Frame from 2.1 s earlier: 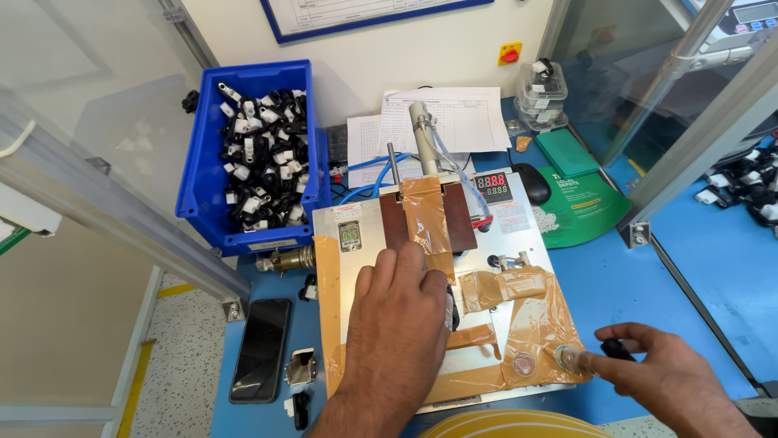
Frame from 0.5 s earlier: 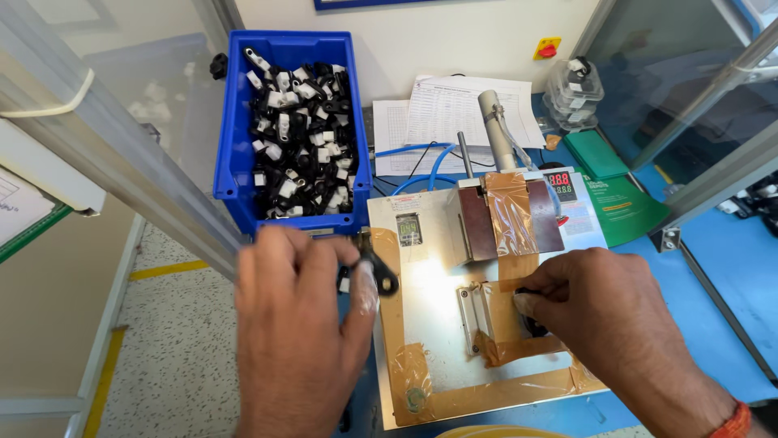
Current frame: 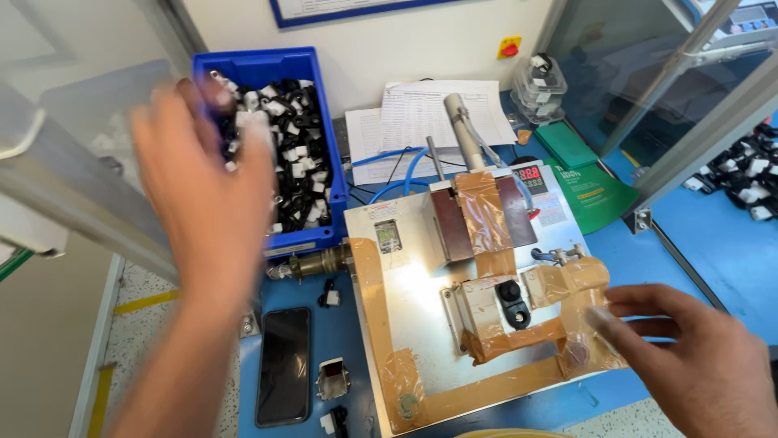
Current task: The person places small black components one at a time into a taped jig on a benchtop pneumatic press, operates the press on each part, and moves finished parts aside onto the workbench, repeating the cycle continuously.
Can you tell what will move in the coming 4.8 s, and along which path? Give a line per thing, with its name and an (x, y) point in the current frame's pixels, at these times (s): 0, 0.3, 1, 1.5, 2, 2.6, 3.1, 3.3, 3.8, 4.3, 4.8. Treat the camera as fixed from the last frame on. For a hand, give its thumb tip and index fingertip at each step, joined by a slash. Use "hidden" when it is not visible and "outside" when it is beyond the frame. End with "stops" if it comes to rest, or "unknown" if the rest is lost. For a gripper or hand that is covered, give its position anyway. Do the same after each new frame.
small black and white plastic component: hidden hidden hidden hidden hidden hidden hidden (689, 274) (635, 323) (640, 324) (620, 347)
left hand: (248, 133)/(219, 116) (440, 373)/(434, 344) (512, 295)/(482, 287) (506, 298)/(471, 303) (505, 289)/(473, 301) (495, 292)/(472, 296) (500, 289)/(481, 296) (509, 284)/(490, 276) (532, 294)/(515, 274) (513, 305)/(506, 286) (512, 313)/(506, 277)
right hand: (605, 325)/(622, 315) (625, 345)/(632, 350) (600, 345)/(614, 350) (593, 347)/(609, 346) (628, 314)/(639, 324) (665, 194)/(686, 198) (661, 226)/(673, 225) (664, 268)/(669, 263) (617, 336)/(618, 318) (612, 336)/(622, 310) (627, 349)/(617, 327)

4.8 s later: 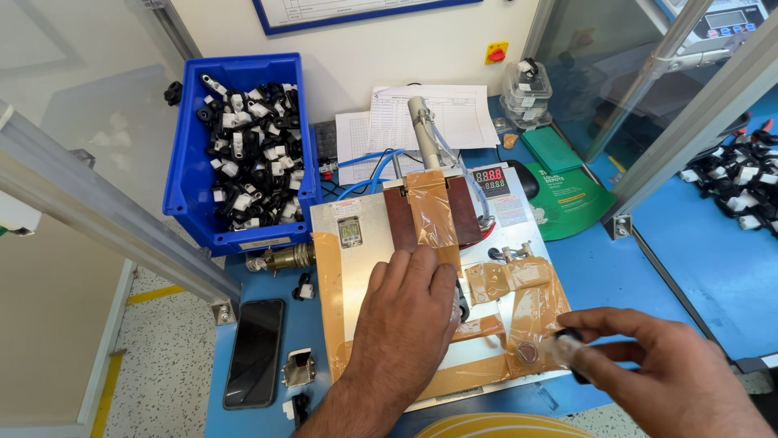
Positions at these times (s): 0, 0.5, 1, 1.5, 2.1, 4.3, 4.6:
small black and white plastic component: (461, 304) (376, 287) (280, 268) hidden hidden hidden hidden
small black and white plastic component: (573, 354) (514, 333) (451, 302) stops
left hand: (452, 313)/(445, 276) (430, 268)/(430, 253) (255, 272)/(242, 260) (228, 150)/(214, 142) (404, 302)/(393, 278) (447, 296)/(418, 275) (453, 296)/(427, 261)
right hand: (573, 354)/(570, 333) (519, 331)/(534, 320) (440, 296)/(455, 285) (553, 330)/(578, 320) (578, 344)/(589, 356) unknown

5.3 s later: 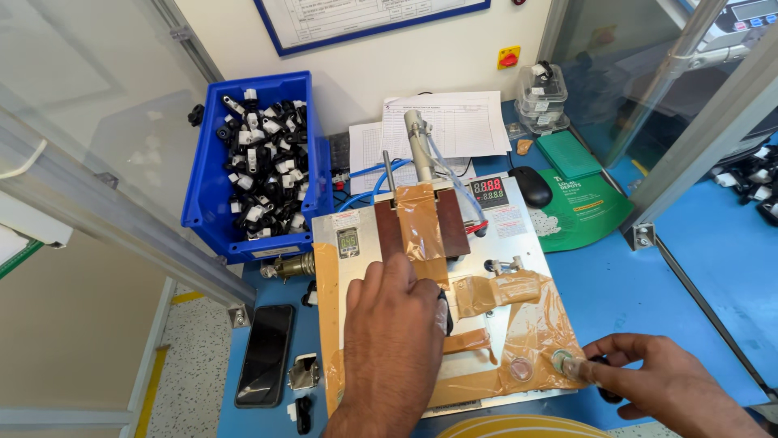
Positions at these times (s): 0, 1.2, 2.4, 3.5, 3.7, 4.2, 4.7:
small black and white plastic component: (605, 380) (530, 383) (437, 315) (446, 312) (451, 311) (441, 314) (440, 314)
left hand: (438, 312)/(431, 297) (430, 321)/(424, 299) (238, 136)/(219, 129) (351, 402)/(311, 384) (351, 406)/(310, 384) (344, 380)/(301, 361) (337, 368)/(295, 347)
right hand: (575, 364)/(597, 366) (532, 387)/(547, 366) (422, 304)/(439, 288) (459, 318)/(485, 320) (469, 311)/(486, 307) (457, 315)/(476, 320) (446, 321)/(478, 325)

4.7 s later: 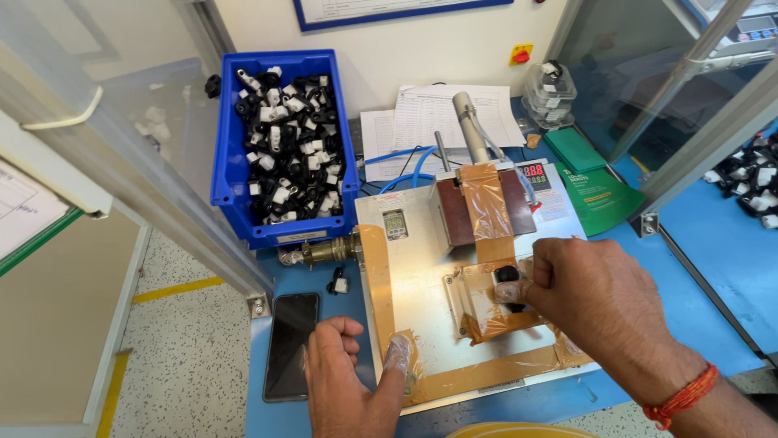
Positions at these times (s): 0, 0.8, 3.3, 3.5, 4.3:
left hand: (406, 345)/(357, 326) (500, 284)/(463, 259) (479, 299)/(438, 269) (486, 296)/(453, 265) (516, 287)/(509, 275)
right hand: (519, 293)/(554, 296) (607, 335)/(642, 355) unknown

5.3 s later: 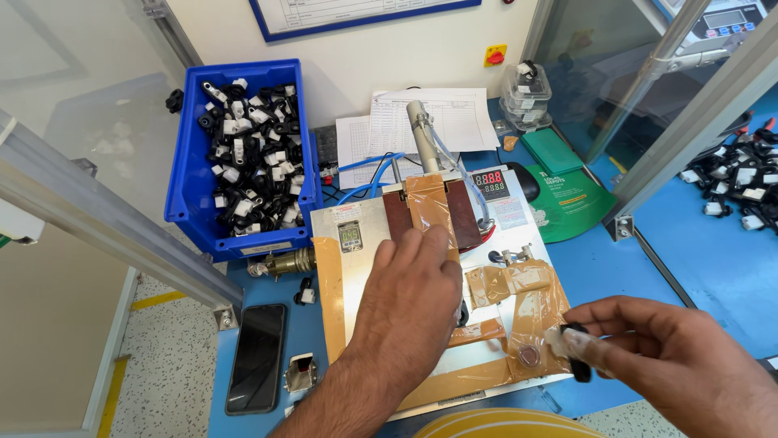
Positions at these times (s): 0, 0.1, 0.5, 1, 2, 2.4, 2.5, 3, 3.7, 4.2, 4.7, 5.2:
small black and white plastic component: (462, 311) (461, 311) (285, 207) hidden hidden hidden hidden hidden hidden hidden hidden hidden
small black and white plastic component: (574, 350) (546, 346) (452, 304) stops
left hand: (440, 295)/(441, 282) (449, 281)/(450, 267) (270, 212)/(246, 191) (184, 34)/(130, 13) (449, 278)/(435, 257) (456, 285)/(434, 256) (456, 283)/(433, 257) (451, 283)/(413, 271) (438, 302)/(395, 295) (435, 298)/(395, 289) (447, 282)/(407, 282) (465, 321)/(438, 309)
right hand: (577, 345)/(578, 332) (549, 339)/(553, 326) (447, 299)/(459, 287) (456, 307)/(475, 286) (576, 348)/(600, 359) (559, 353)/(593, 358) (560, 354)/(594, 362) (581, 340)/(604, 348) (668, 295)/(692, 306) unknown

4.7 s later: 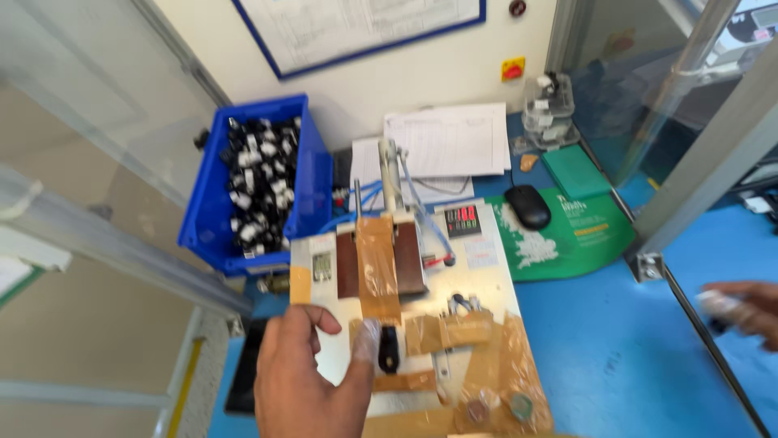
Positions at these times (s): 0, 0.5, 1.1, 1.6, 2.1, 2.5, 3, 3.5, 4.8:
small black and white plastic component: (388, 348) (388, 348) (388, 348) (388, 362) (213, 330) hidden hidden hidden hidden
small black and white plastic component: hidden (599, 401) outside (508, 436) (384, 354) stops
left hand: (377, 329)/(331, 328) (383, 375)/(358, 358) (380, 357)/(373, 331) (379, 350)/(375, 337) (204, 314)/(192, 300) (100, 180)/(79, 172) (338, 385)/(344, 363) (374, 341)/(365, 315) (378, 349)/(332, 329)

